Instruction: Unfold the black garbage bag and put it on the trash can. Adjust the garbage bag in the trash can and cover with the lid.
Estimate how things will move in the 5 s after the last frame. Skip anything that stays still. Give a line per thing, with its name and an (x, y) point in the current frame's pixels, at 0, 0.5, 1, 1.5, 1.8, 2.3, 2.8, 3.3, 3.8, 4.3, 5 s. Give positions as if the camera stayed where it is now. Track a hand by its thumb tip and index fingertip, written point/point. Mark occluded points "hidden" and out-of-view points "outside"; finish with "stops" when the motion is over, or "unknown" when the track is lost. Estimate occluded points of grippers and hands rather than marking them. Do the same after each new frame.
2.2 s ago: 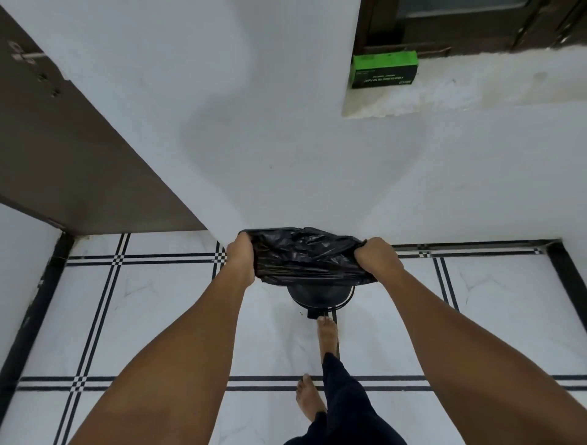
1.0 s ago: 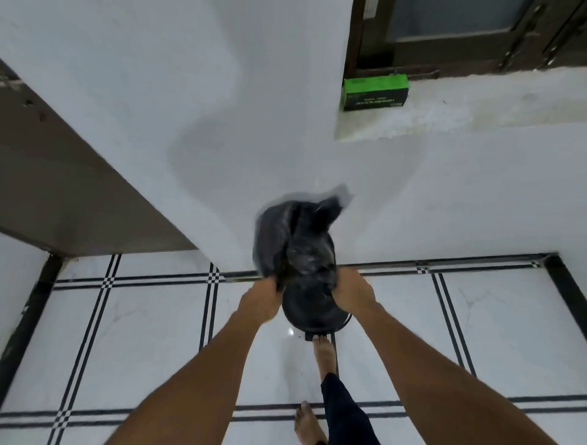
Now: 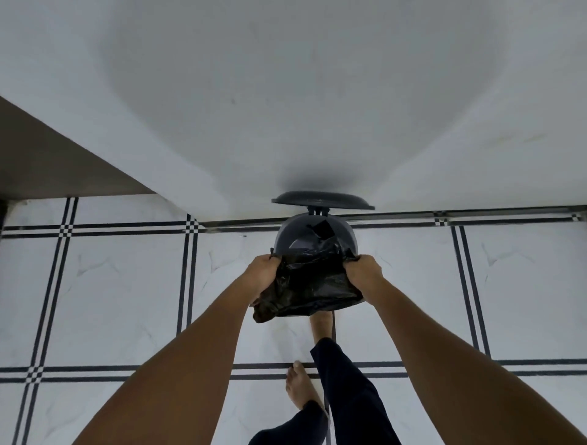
black garbage bag: (308, 284) (314, 277) (315, 254) (318, 281) (318, 256) (315, 245) (316, 252) (313, 266) (317, 261) (315, 254) (315, 253)
left hand: (276, 255)/(285, 265) (279, 260)/(285, 263) (284, 227)/(278, 235) (301, 270)/(301, 269) (291, 232)/(287, 230) (275, 222)/(273, 228) (282, 259)/(260, 264) (288, 298)/(288, 293) (271, 272)/(273, 268) (270, 239)/(276, 246) (270, 232)/(271, 237)
right hand: (348, 264)/(350, 266) (342, 262)/(349, 262) (354, 224)/(356, 233) (332, 259)/(329, 257) (351, 231)/(355, 230) (350, 223)/(358, 231) (352, 254)/(365, 264) (359, 278)/(356, 276) (363, 273)/(361, 269) (361, 239)/(360, 242) (358, 217)/(357, 220)

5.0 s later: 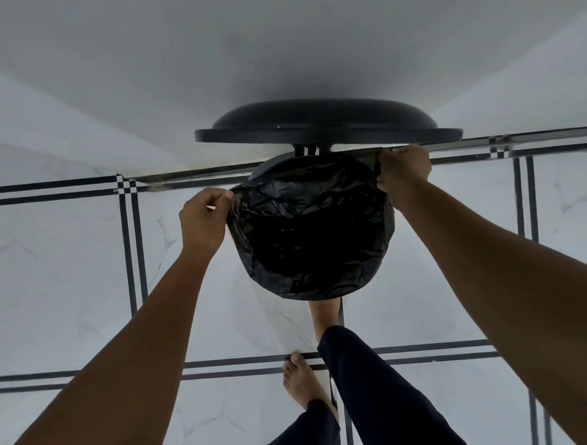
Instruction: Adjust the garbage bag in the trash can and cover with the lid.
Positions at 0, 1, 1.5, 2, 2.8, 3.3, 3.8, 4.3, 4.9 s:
black garbage bag: (312, 226) (313, 222) (313, 222) (312, 221) (313, 221) (313, 222) (313, 212) stops
left hand: (228, 193)/(231, 201) (246, 175)/(252, 178) unknown
right hand: (389, 154)/(389, 160) (349, 146)/(346, 152) unknown

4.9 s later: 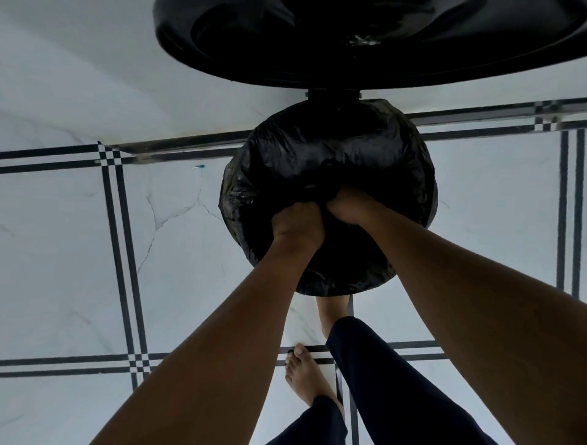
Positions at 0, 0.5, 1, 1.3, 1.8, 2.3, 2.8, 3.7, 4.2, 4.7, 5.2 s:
black garbage bag: (327, 191) (324, 198) (326, 194) (330, 199) (324, 196) (323, 201) (324, 202) (333, 236) (333, 236) (333, 236) hidden
round black trash can lid: (371, 33) (371, 33) (371, 33) (371, 33) (371, 33) (371, 33) (371, 33) (371, 33) outside (357, 155) (337, 203)
left hand: (315, 219)/(311, 215) (316, 239)/(302, 219) (297, 186)/(295, 164) (278, 196)/(287, 173) (224, 187)/(230, 185) (226, 173)/(238, 194) (240, 126)/(252, 158) (302, 153)/(292, 135) (340, 107)/outside (303, 240)/(315, 162) (310, 292)/(322, 244)
right hand: (328, 199)/(331, 199) (331, 174)/(332, 175) (353, 226)/(348, 212) (386, 175)/(388, 161) (436, 172)/(410, 190) (401, 176)/(411, 184) (395, 97)/(386, 125) (368, 135)/(367, 112) (476, 91)/(465, 2) (378, 223)/(386, 146) (334, 285)/(348, 234)

